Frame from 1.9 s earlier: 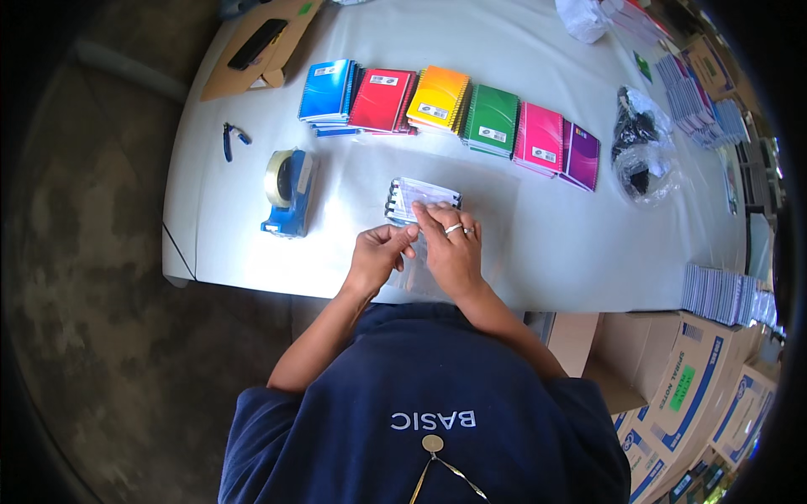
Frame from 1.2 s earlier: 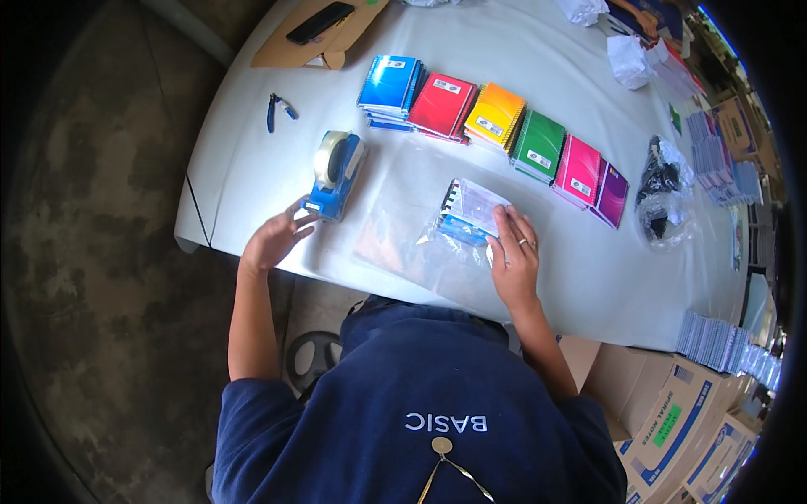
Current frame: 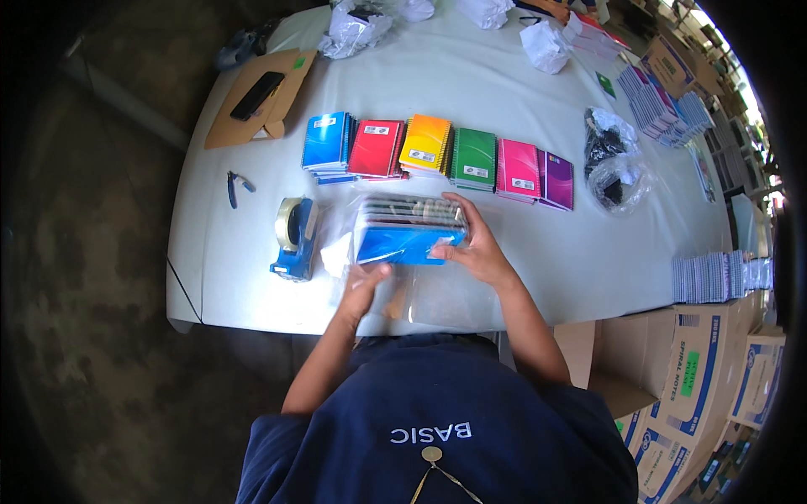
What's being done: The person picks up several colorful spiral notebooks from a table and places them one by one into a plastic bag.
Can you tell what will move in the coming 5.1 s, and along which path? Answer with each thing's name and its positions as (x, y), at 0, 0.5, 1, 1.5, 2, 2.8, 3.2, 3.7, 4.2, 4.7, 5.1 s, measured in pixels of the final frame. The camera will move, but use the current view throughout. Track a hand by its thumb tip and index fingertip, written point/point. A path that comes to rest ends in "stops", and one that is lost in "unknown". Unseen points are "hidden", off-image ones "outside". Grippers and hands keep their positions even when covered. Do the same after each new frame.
plastic-wrapped notebook bundle: (410, 231) (415, 239) (411, 231) (417, 223) (423, 226) (404, 228) (408, 228) (404, 234) (423, 262) (669, 271) (745, 274)
left hand: (389, 268)/(381, 236) (324, 225)/(315, 171) (391, 249)/(387, 228) (420, 256)/(385, 203) (411, 226)/(417, 219) (281, 258)/(289, 265) (248, 249)/(258, 252) (409, 257)/(405, 278) (393, 290)/(400, 242) (544, 240)/(552, 204) (530, 258)/(534, 238)
right hand: (432, 253)/(440, 196) (484, 234)/(492, 182) (415, 234)/(427, 208) (406, 261)/(414, 227) (411, 245)/(422, 219) (419, 250)/(406, 242) (423, 247)/(418, 247) (416, 257)/(405, 235) (426, 285)/(438, 228) (647, 288)/(659, 262) (721, 286)/(736, 277)

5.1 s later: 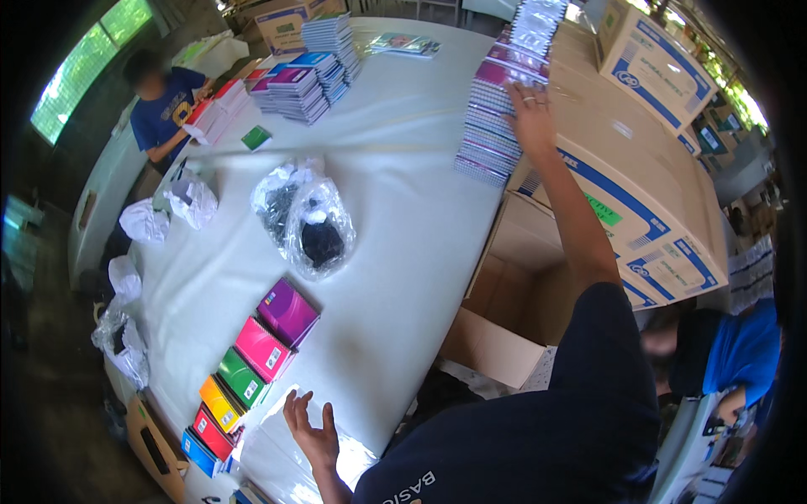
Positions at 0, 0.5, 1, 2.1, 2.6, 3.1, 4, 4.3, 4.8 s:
plastic-wrapped notebook bundle: (512, 69) (499, 103) stops
blue tape dispenser: (242, 498) (242, 498) outside stops
purple spiral notebook: (288, 311) (288, 311) (288, 311) (339, 346) (333, 370) (335, 412) (311, 429) (325, 433) hidden
pink spiral notebook: (261, 348) (261, 348) (261, 348) (254, 348) (308, 368) (317, 365) (288, 427) (307, 436) hidden
green spiral notebook: (240, 377) (240, 377) (240, 377) (240, 377) (239, 375) (304, 383) (314, 371) (318, 379) (310, 406)
yellow spiral notebook: (219, 403) (219, 403) (219, 403) (219, 403) (219, 403) (219, 403) (300, 391) (306, 397) (291, 413)
yellow spiral notebook: hidden hidden hidden hidden hidden hidden (220, 399) (223, 400) (315, 447)
left hand: (326, 406)/(309, 396) (272, 469)/(256, 471) outside (281, 365)/(269, 353) (272, 392)/(249, 387) (301, 414)/(291, 402) (242, 417)/(226, 405) (242, 419)/(236, 419) (263, 438)/(258, 423)
right hand: (512, 112)/(511, 82) (376, 333)/(356, 309) (330, 425)/(312, 407) (346, 362)/(339, 350) (318, 369)/(313, 354) (311, 378)/(303, 368) (302, 393)/(293, 379) (310, 401)/(301, 387) (307, 428)/(299, 426)

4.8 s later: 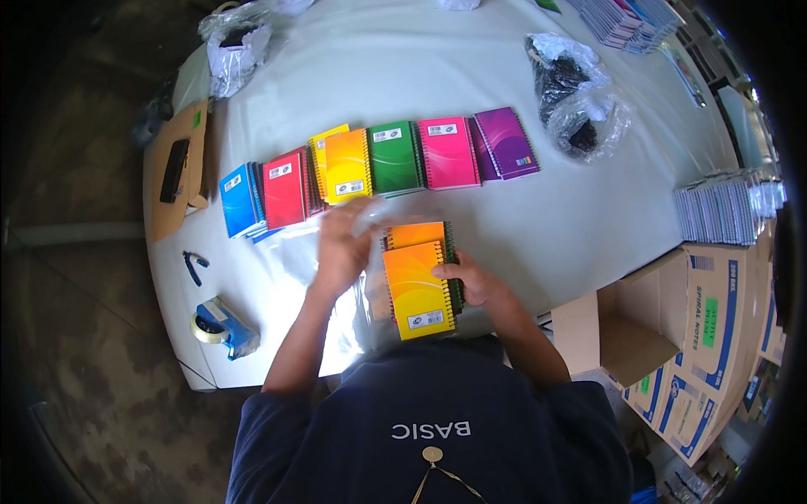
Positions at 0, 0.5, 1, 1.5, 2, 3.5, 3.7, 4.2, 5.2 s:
green spiral notebook: (451, 246) (470, 220) hidden hidden hidden (389, 272) (376, 270) hidden hidden
yellow spiral notebook: (415, 234) (443, 206) (423, 229) (400, 254) (420, 229) (360, 263) (349, 267) hidden hidden
yellow spiral notebook: (417, 290) (432, 256) (422, 285) (444, 340) (447, 335) (394, 336) hidden hidden hidden
red spiral notebook: (286, 188) (278, 178) (382, 223) (409, 341) (403, 306) (303, 176) stops
red spiral notebook: hidden hidden hidden (424, 279) (418, 255) (320, 319) (327, 303) hidden hidden
red spiral notebook: hidden hidden hidden hidden (453, 310) (358, 322) (369, 325) (364, 308) (368, 289)
left hand: (360, 236)/(380, 217) (269, 205)/(262, 197) (334, 266)/(331, 235) (360, 353)/(357, 337) (353, 316)/(359, 305) (337, 338)/(333, 334) (344, 331)/(326, 316) (376, 311)/(344, 274) (374, 298)/(361, 269)
right hand: (437, 266)/(413, 254) (443, 246)/(436, 230) (442, 248)/(414, 247) (458, 262)/(419, 257) (451, 257)/(411, 251) (375, 317)/(370, 291) (374, 325)/(362, 294) (362, 316)/(367, 271) (366, 295)/(375, 259)

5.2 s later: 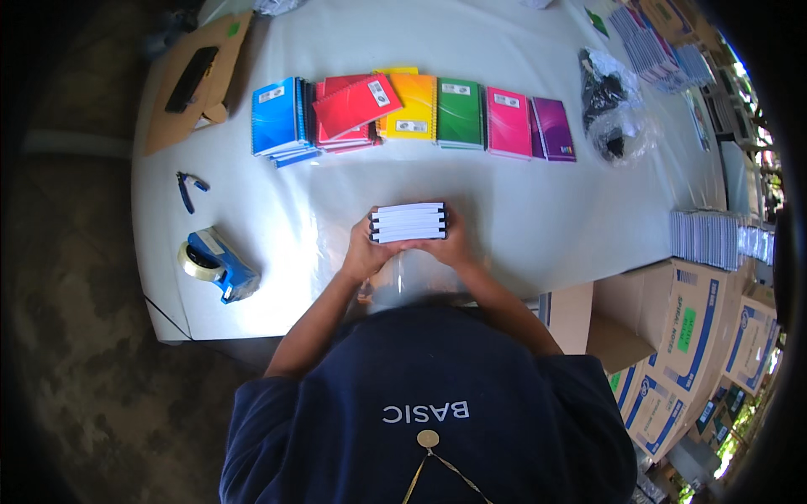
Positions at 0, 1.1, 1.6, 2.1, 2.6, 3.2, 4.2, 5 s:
red spiral notebook: (409, 237) (410, 216) hidden hidden hidden hidden hidden hidden
blue spiral notebook: (276, 115) (284, 70) (398, 259) (406, 266) (413, 226) hidden hidden hidden
blue-covered spiral notebook stack: hidden hidden (281, 122) (281, 122) (275, 117) (384, 262) (397, 221) (397, 226)
left hand: (414, 247)/(403, 215) (263, 101)/(264, 102) (381, 272)/(355, 209) (417, 270)/(390, 221) (305, 153)/(290, 119) (376, 275)/(359, 207) (398, 242)/(385, 241) (397, 250)/(376, 245)
right hand: (406, 243)/(420, 207) (424, 205)/(410, 194) (416, 268)/(422, 211) (397, 279)/(423, 224) (423, 225)/(420, 202) (399, 273)/(414, 212) (403, 229)/(418, 238) (402, 236)/(427, 249)

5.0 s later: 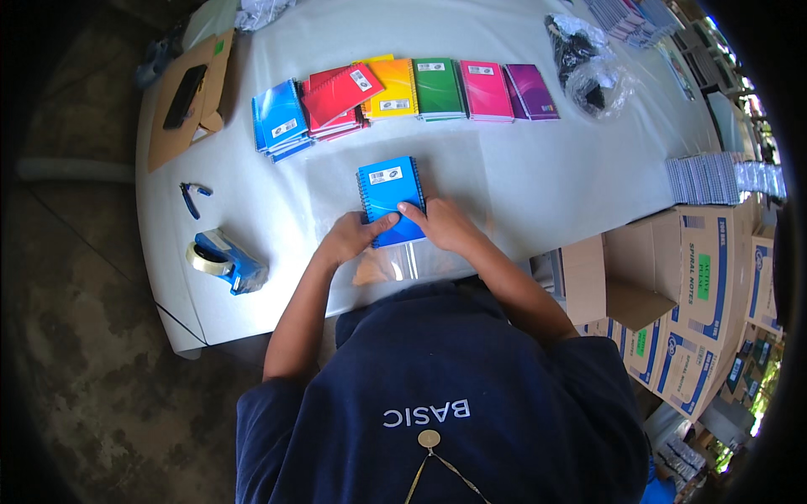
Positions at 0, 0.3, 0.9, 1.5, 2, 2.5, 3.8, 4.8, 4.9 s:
blue tape dispenser: (227, 262) (227, 262) (227, 262) (227, 262) (227, 262) (227, 262) (227, 262) (221, 259) (219, 247)
blue-covered spiral notebook stack: (392, 200) (390, 206) (392, 209) (392, 209) (392, 209) (392, 209) (398, 211) (408, 204) (405, 204)
clear plastic wrapping sheet: (396, 255) (396, 255) (396, 202) (399, 207) (395, 209) (402, 209) (406, 207) (408, 216) (406, 214)
left hand: (395, 221)/(376, 225) (370, 194)/(347, 171) (342, 216)/(322, 204) (319, 213)/(313, 209) (324, 209)/(318, 210) (348, 208)/(345, 205) (373, 175)/(359, 150) (250, 259)/(224, 279) (249, 252)/(226, 262)
right hand: (399, 208)/(426, 222) (414, 199)/(427, 175) (455, 206)/(461, 196) (471, 194)/(474, 190) (456, 196)/(461, 185) (454, 191)/(449, 184) (402, 218)/(416, 220) (417, 222)/(403, 202) (414, 223)/(396, 185)

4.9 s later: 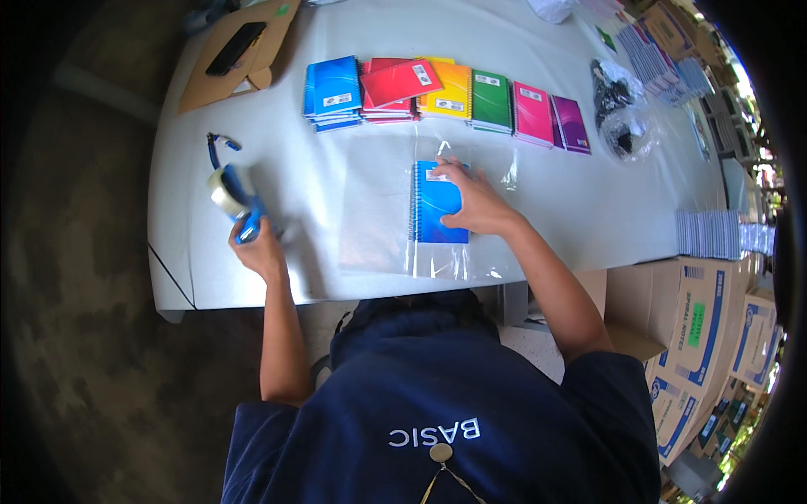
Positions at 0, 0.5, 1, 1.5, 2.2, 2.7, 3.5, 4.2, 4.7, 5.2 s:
blue tape dispenser: (238, 202) (267, 185) stops
blue-covered spiral notebook stack: (441, 202) (438, 202) (432, 212) (430, 198) (423, 182) (424, 183) (423, 174) (427, 183) stops
clear plastic wrapping sheet: (448, 208) (440, 209) (434, 217) (433, 192) (426, 187) (426, 185) (425, 176) (425, 190) stops
left hand: (268, 215)/(240, 220) (245, 233)/(256, 232) (438, 191)/(413, 201) (423, 193)/(396, 164) (406, 199)/(379, 165) (392, 192)/(380, 165) (406, 199)/(403, 179) (432, 161)/(432, 137) (247, 190)/(239, 182) (240, 248)/(250, 251)
right hand: (448, 221)/(437, 180) (440, 221)/(432, 162) (436, 225)/(429, 167) (444, 200)/(461, 163) (499, 158)/(510, 117) (515, 163)/(520, 136) (438, 167)/(447, 147) (429, 207)/(428, 177) (437, 205)/(431, 202) (443, 201)/(437, 204)

